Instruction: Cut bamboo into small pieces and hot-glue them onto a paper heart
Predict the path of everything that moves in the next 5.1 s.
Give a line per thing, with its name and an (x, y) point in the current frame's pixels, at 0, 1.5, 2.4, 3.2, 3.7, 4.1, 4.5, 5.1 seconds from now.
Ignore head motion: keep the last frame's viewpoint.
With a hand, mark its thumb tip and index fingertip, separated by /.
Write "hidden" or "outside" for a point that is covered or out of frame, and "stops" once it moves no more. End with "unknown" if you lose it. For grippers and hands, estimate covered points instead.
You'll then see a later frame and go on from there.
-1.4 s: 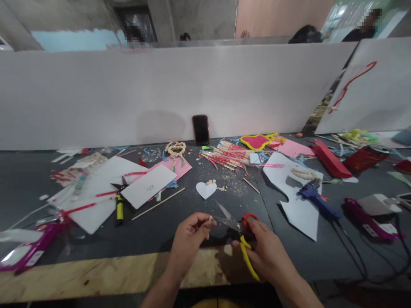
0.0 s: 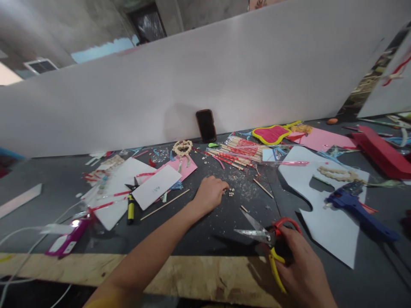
red and yellow scissors: (270, 237) (267, 238) (266, 238) (276, 232) (273, 219) (275, 214) (272, 224) (271, 228)
left hand: (225, 191)/(227, 191) (225, 193)/(224, 193) (232, 197)/(230, 195) (219, 201)/(218, 203) (194, 225)/(201, 219) (185, 234)/(192, 227) (228, 237)/(235, 230) (214, 252)/(221, 245)
right hand: (274, 246)/(274, 227) (270, 246)/(271, 228) (268, 246)/(271, 228) (270, 243)/(279, 226) (279, 227)/(279, 207) (271, 228)/(276, 207) (275, 239)/(278, 218) (357, 218)/(362, 208)

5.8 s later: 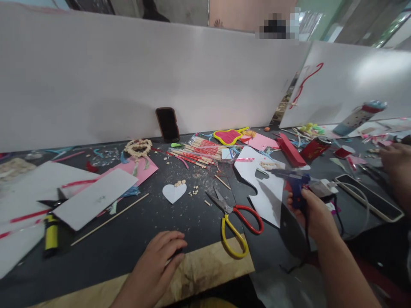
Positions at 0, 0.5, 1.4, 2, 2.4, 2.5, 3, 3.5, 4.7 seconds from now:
blue hot glue gun: (296, 182) (278, 187) (279, 191) (284, 193) (279, 188) (277, 187) (276, 187) (278, 187) (284, 196)
white paper sheet with cutouts: (260, 181) (260, 181) (260, 181) (260, 181) (260, 181) (260, 181) (260, 181) (266, 178) (268, 170)
left hand: (181, 252)/(188, 246) (178, 254)/(185, 248) (178, 248)/(186, 241) (182, 247)/(191, 241) (184, 246)/(193, 241) (185, 246)/(194, 241) (201, 236)/(209, 233) (241, 183)/(248, 181) (244, 177)/(246, 175)
right hand: (298, 190)/(293, 189) (284, 203)/(280, 192) (285, 202)/(283, 191) (293, 202)/(288, 197) (287, 198)/(282, 192) (286, 197)/(281, 191) (281, 197)/(283, 191) (285, 198)/(283, 192) (293, 209)/(292, 200)

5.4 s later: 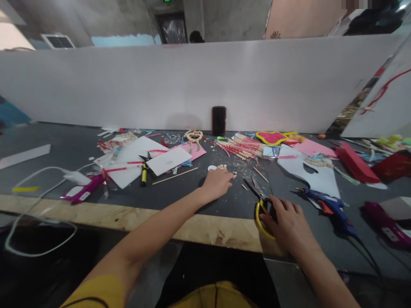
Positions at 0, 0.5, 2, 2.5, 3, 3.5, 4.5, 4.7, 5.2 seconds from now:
red and yellow scissors: (263, 200) (299, 201) (242, 224) (241, 224) (240, 222) stops
short bamboo stick piece: (244, 187) (240, 189) (220, 207) (219, 210) (222, 214) stops
left hand: (231, 184)/(233, 181) (238, 188)/(239, 190) (224, 209)/(227, 210) (222, 214)/(229, 217) (224, 212)/(228, 212) (220, 213)/(228, 214) (220, 212)/(226, 213) (219, 215)/(227, 217) (222, 213)/(227, 216)
right hand: (265, 211)/(268, 199) (298, 208)/(296, 195) (239, 233)/(238, 210) (235, 235)/(237, 210) (237, 229)/(237, 212) (230, 237)/(236, 213) (231, 232)/(234, 212) (225, 244)/(234, 213) (233, 229)/(234, 214)

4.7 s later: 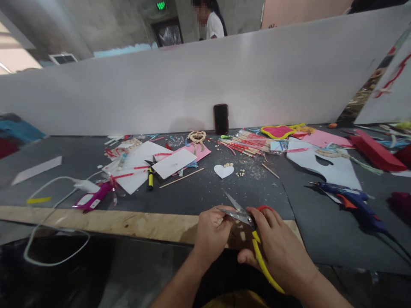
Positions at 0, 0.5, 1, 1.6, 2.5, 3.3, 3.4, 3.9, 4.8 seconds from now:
right hand: (239, 247)/(247, 212) (247, 230)/(246, 214) (240, 241)/(245, 211) (246, 231)/(246, 213) (237, 249)/(245, 210) (240, 234)/(243, 211) (236, 245)/(243, 211) (241, 231)/(243, 209) (238, 238)/(243, 209)

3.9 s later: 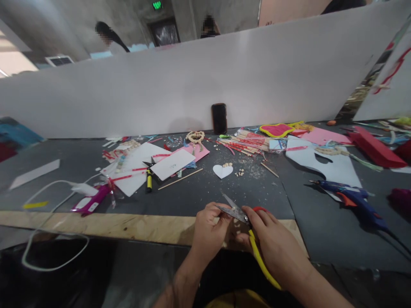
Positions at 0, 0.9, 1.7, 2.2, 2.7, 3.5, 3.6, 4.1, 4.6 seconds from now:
red and yellow scissors: (247, 221) (248, 221) (250, 223) (249, 221) (249, 222) (252, 221) (251, 221) (254, 221) (252, 204)
short bamboo stick piece: (227, 214) (227, 215) (229, 214) (226, 216) (229, 213) (235, 200) (235, 200) (234, 211) (240, 183)
left hand: (228, 211)/(234, 215) (227, 211)/(234, 219) (230, 212)/(231, 213) (227, 211)/(235, 219) (230, 211)/(233, 215) (233, 206)/(232, 205) (231, 205)/(232, 207) (233, 210)/(234, 214) (250, 209)/(235, 186)
right hand: (241, 232)/(242, 209) (237, 239)/(242, 210) (244, 227)/(243, 211) (237, 242)/(243, 211) (244, 228)/(242, 210) (244, 226)/(246, 214) (244, 228)/(250, 217) (252, 238)/(251, 220) (243, 218)/(240, 216)

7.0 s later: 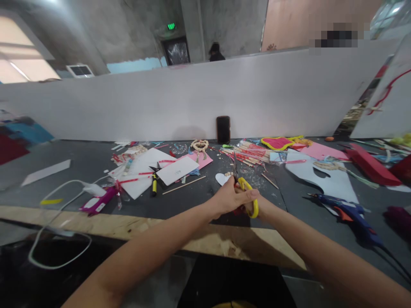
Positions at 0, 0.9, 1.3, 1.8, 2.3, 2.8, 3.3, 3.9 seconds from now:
red and yellow scissors: (240, 187) (251, 209) (251, 215) (249, 216) (248, 218) (250, 220) (250, 217) (250, 222)
short bamboo stick piece: hidden (233, 199) (238, 206) (236, 207) (232, 211) stops
left hand: (257, 193)/(245, 183) (236, 200)/(237, 197) (233, 205)/(239, 204) (236, 208)/(238, 207) (231, 210)/(235, 209) (231, 209)/(234, 211) stops
right hand: (227, 190)/(224, 192) (248, 226)/(252, 205) (249, 228)/(251, 207) (248, 227)/(250, 209) (250, 235)/(248, 211) (251, 227)/(250, 214) stops

